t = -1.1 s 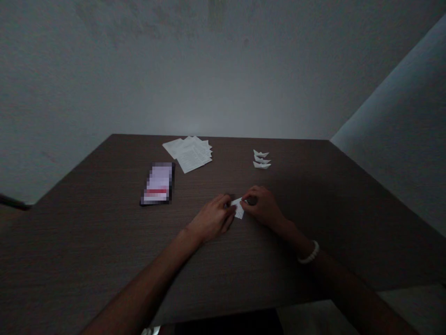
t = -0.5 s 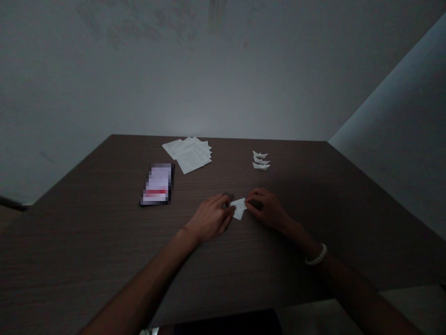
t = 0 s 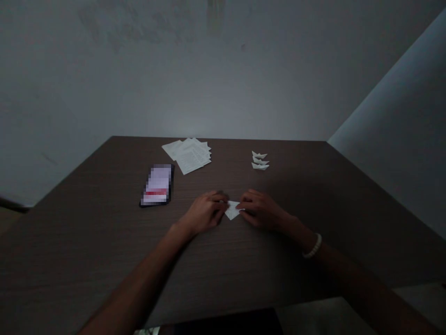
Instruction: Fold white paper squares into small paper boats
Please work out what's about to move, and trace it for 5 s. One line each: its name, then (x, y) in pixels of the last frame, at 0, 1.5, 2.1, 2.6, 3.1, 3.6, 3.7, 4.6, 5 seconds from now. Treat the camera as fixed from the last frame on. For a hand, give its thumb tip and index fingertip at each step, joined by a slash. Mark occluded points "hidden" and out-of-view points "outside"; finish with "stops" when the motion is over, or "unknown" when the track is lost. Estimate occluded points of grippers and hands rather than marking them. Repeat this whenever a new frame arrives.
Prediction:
right hand: (243, 212)/(238, 210) (250, 216)/(247, 217) (251, 223)/(247, 226) (247, 225)/(245, 225) (246, 224)/(242, 224) (242, 221)/(240, 221) (242, 221)/(239, 220) stops

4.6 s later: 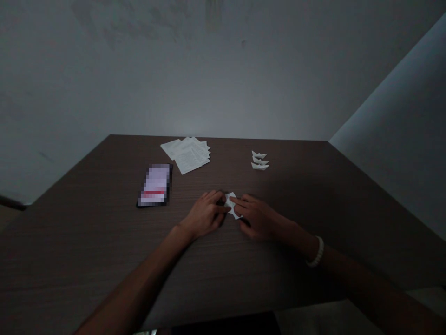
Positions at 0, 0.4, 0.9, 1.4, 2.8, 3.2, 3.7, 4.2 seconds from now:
left hand: (224, 213)/(232, 213) (224, 213)/(232, 212) (224, 213)/(232, 212) (223, 213)/(232, 211) (232, 219)/(233, 216) (227, 212)/(219, 218) (226, 209)/(222, 210) (224, 206)/(225, 204)
right hand: (241, 222)/(236, 218) (240, 223)/(238, 219) (239, 224)/(236, 216) (245, 228)/(241, 224) (246, 213)/(237, 206) (246, 213)/(237, 206) (241, 207)/(239, 202) (239, 208)/(240, 202)

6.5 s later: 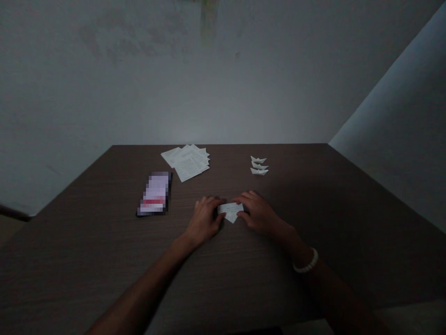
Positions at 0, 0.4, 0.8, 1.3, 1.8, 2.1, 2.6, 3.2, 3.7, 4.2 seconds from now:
left hand: (224, 214)/(226, 204) (223, 208)/(223, 210) (222, 214)/(226, 212) (223, 217)/(223, 219) (225, 215)/(223, 218) stops
right hand: (239, 214)/(232, 202) (236, 206)/(234, 203) (235, 211)/(233, 213) (238, 215)/(237, 217) (237, 215)/(234, 216) (237, 214)/(233, 209) stops

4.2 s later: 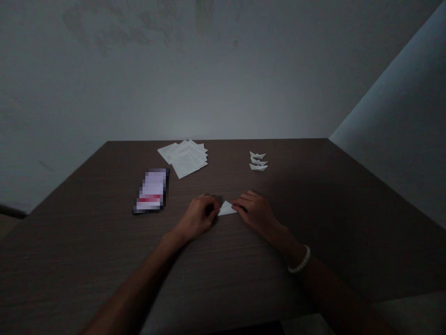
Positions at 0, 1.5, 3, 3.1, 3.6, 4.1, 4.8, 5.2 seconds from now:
left hand: (216, 211)/(220, 212) (219, 220)/(223, 221) (220, 207)/(214, 206) (216, 206)/(212, 205) (219, 209)/(220, 204) (221, 210)/(221, 212) stops
right hand: (233, 206)/(232, 205) (247, 213)/(238, 212) (238, 226)/(229, 215) (238, 226)/(230, 214) (238, 224)/(230, 215) (235, 212)/(233, 207) (232, 211)/(234, 207) (232, 209)/(234, 209)

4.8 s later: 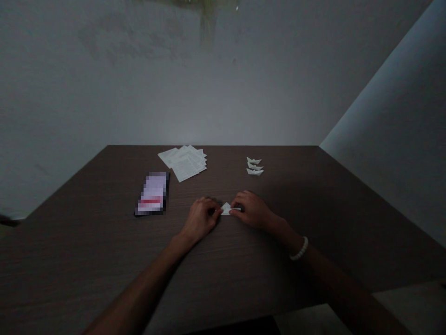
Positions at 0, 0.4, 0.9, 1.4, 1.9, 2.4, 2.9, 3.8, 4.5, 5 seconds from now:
right hand: (230, 213)/(232, 209) (231, 211)/(233, 211) (231, 210)/(232, 211) (231, 209)/(232, 211) (234, 216)/(224, 217) (250, 215)/(240, 214) (248, 220)/(233, 215) (245, 211)/(238, 210) (231, 209)/(231, 205) (229, 211)/(230, 210)

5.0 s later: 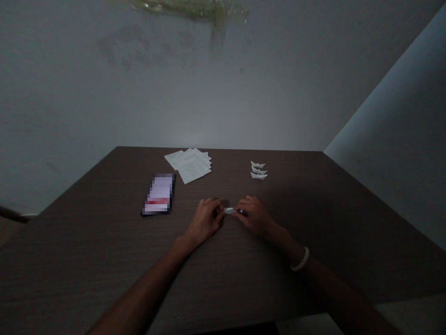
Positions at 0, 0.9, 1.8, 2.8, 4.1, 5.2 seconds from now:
left hand: (223, 212)/(223, 213) (224, 216)/(225, 219) (224, 216)/(226, 218) (220, 214)/(225, 216) (225, 217)/(226, 215) (224, 218)/(231, 217)
right hand: (233, 213)/(234, 213) (247, 214)/(235, 214) (234, 222)/(231, 224) (235, 223)/(225, 221) (244, 209)/(238, 198) (245, 219)/(241, 215)

